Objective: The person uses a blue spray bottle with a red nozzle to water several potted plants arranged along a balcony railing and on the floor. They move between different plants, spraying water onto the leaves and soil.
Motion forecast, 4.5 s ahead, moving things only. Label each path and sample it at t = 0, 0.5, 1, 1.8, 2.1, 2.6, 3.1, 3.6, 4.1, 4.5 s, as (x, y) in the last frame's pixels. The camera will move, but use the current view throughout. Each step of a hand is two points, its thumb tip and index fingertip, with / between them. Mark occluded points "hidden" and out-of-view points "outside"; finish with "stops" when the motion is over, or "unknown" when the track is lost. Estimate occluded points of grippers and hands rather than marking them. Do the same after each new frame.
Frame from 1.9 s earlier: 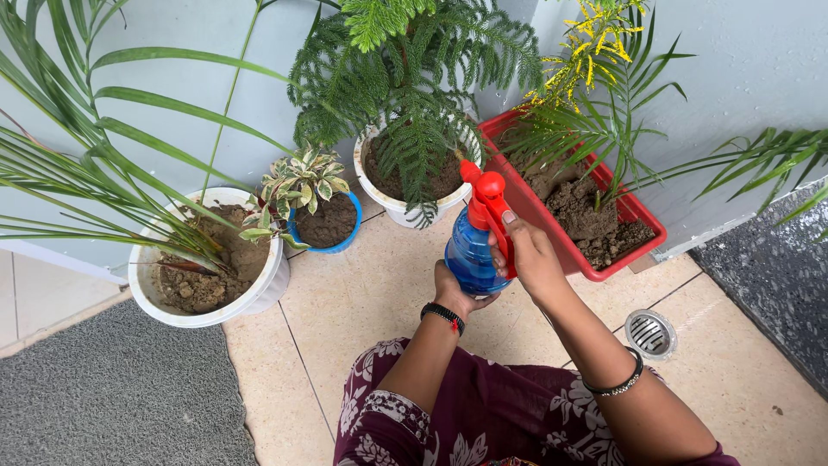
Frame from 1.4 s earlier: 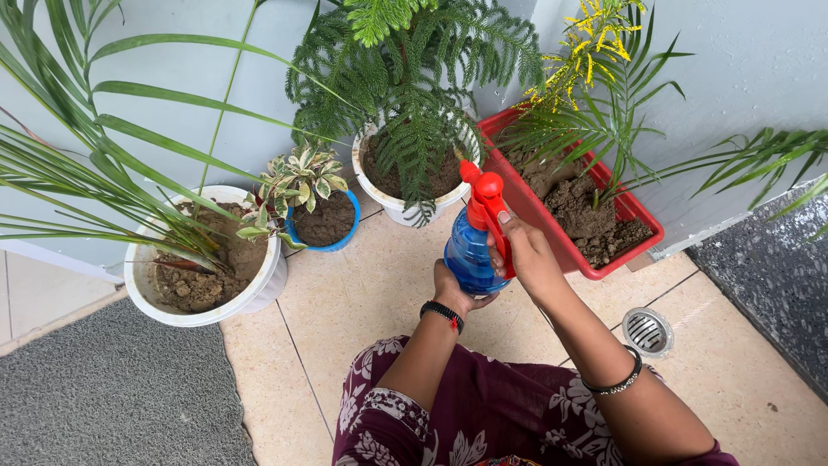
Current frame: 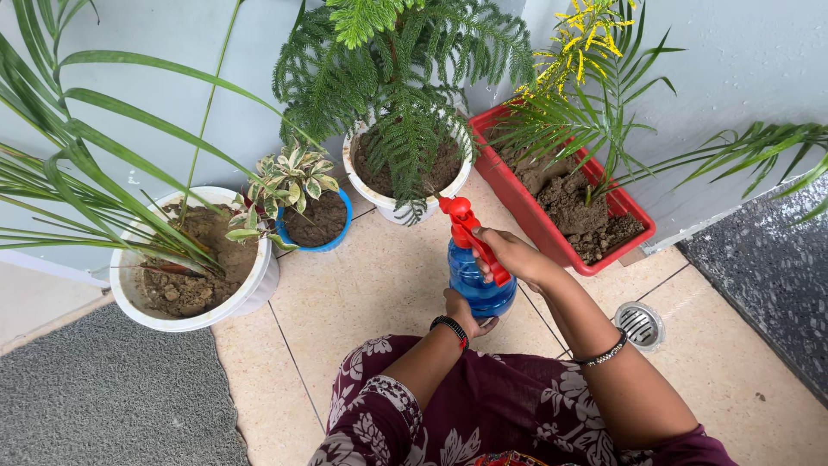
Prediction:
blue spray bottle with red nozzle: (476, 260) (479, 264) (468, 251) (478, 238) (482, 240) (477, 234) (483, 233) (487, 243) (468, 227) (460, 231)
left hand: (449, 291)/(477, 293) (452, 294)/(483, 302) (437, 278)/(468, 277) (435, 259)/(459, 268) (441, 262)/(467, 269) (438, 253)/(465, 259) (443, 251)/(467, 260) (450, 260)/(480, 273) (429, 246)/(461, 247) (424, 246)/(463, 248)
right hand: (479, 231)/(476, 256) (478, 228)/(478, 254) (475, 218)/(473, 246) (500, 208)/(487, 231) (500, 208)/(488, 233) (500, 207)/(483, 235) (511, 207)/(495, 233) (507, 207)/(494, 235) (498, 215)/(483, 240) (486, 219)/(475, 246)

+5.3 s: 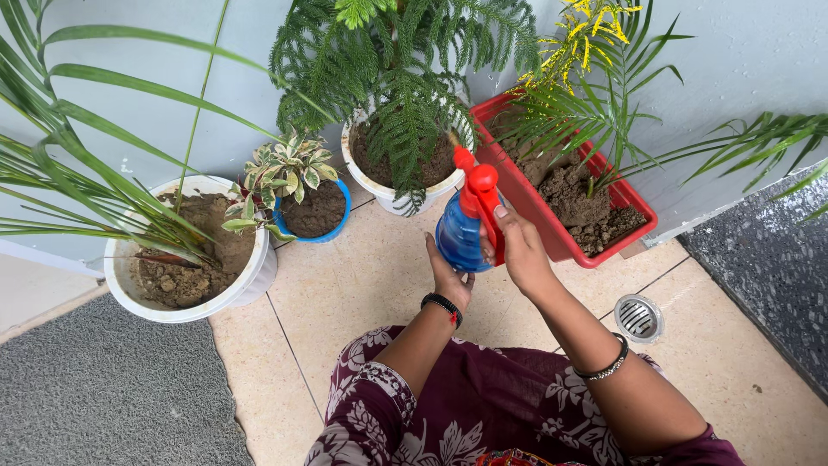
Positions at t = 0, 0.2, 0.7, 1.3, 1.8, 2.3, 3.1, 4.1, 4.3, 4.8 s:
left hand: (424, 237)/(452, 239) (424, 232)/(446, 241) (426, 232)/(446, 235) (414, 229)/(432, 232) (417, 220)/(434, 224) (412, 219)/(430, 225) (407, 223)/(432, 214) stops
right hand: (504, 208)/(486, 233) (523, 198)/(499, 222) (517, 205)/(496, 225) (497, 219)/(479, 236) (506, 213)/(486, 231) (503, 219)/(483, 235) (487, 228)/(473, 242) (494, 212)/(477, 231) (495, 213)/(478, 230) (506, 201)/(484, 222)

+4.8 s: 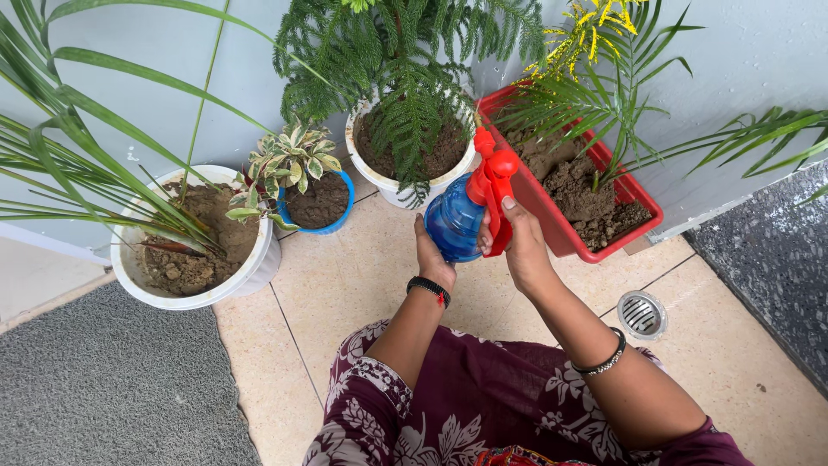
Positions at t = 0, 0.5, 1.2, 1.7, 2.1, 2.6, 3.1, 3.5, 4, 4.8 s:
blue spray bottle with red nozzle: (467, 206) (466, 208) (469, 210) (460, 205) (447, 212) (437, 213) (450, 210) (460, 213) (471, 224) (438, 212)
left hand: (414, 218)/(439, 218) (414, 221)/(437, 221) (415, 221)/(436, 221) (407, 215)/(426, 214) (398, 227)/(424, 220) (397, 231)/(425, 217) (402, 225)/(428, 213) (412, 234)/(436, 227) (431, 255)/(457, 252) (396, 246)/(417, 239)
right hand: (509, 199)/(487, 221) (508, 199)/(486, 222) (517, 197)/(492, 219) (501, 206)/(483, 223) (485, 212)/(468, 235) (469, 218)/(459, 238) (489, 203)/(471, 227) (495, 195)/(477, 220) (488, 197)/(478, 220) (466, 188)/(458, 220)

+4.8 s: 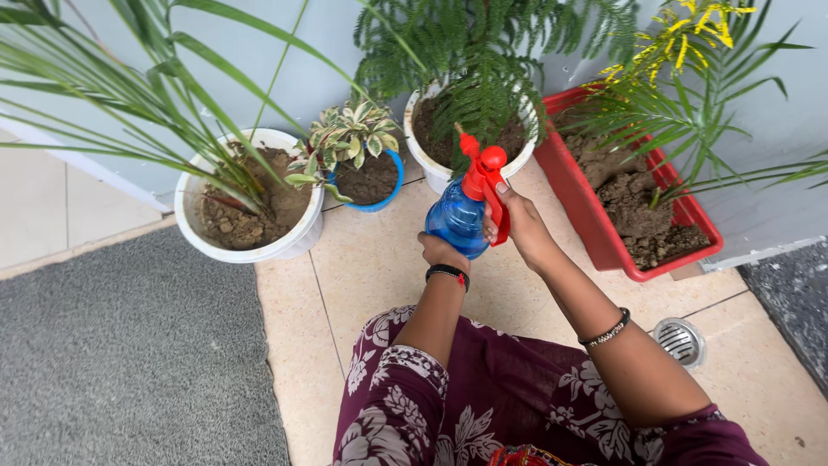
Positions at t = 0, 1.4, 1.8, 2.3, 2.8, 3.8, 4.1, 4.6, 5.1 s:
blue spray bottle with red nozzle: (467, 205) (448, 229) (447, 232) (443, 231) (442, 230) (435, 230) (438, 229) stops
left hand: (418, 234)/(440, 230) (414, 268)/(430, 280) (413, 271)/(430, 283) (410, 271)/(427, 283) (411, 273)/(427, 284) (406, 275)/(423, 282) (406, 270)/(422, 282) (401, 265)/(418, 279) (408, 263)/(422, 276)
right hand: (501, 183)/(488, 214) (474, 194)/(469, 230) (469, 201)/(467, 234) (466, 198)/(463, 235) (464, 204)/(462, 234) (457, 202)/(457, 233) (460, 195)/(458, 228) (460, 194)/(458, 226) (464, 183)/(457, 220)

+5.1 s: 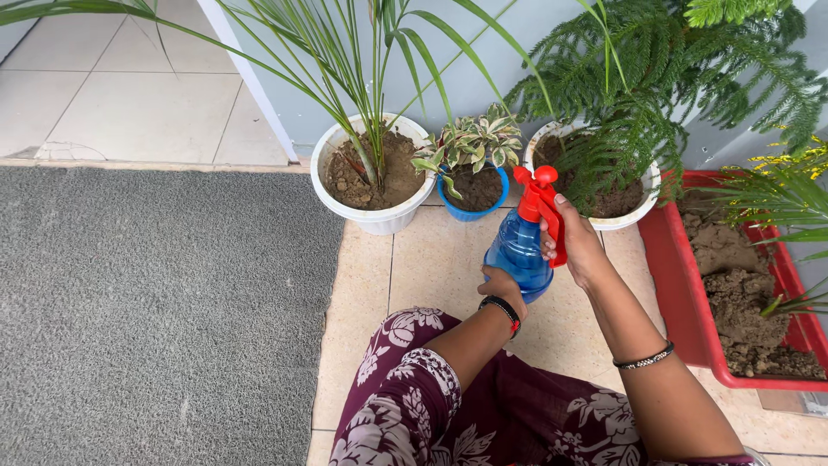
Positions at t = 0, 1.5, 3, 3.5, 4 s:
blue spray bottle with red nozzle: (524, 236) (521, 234) (606, 156) (605, 78) (571, 97)
left hand: (480, 269)/(488, 288) (479, 268)/(489, 286) (470, 185)/(512, 168) (382, 204)/(463, 134) (389, 190)/(435, 136)
right hand: (563, 195)/(546, 227) (551, 201)/(542, 226) (801, 133)/(699, 198) outside/(824, 146) outside/(709, 181)

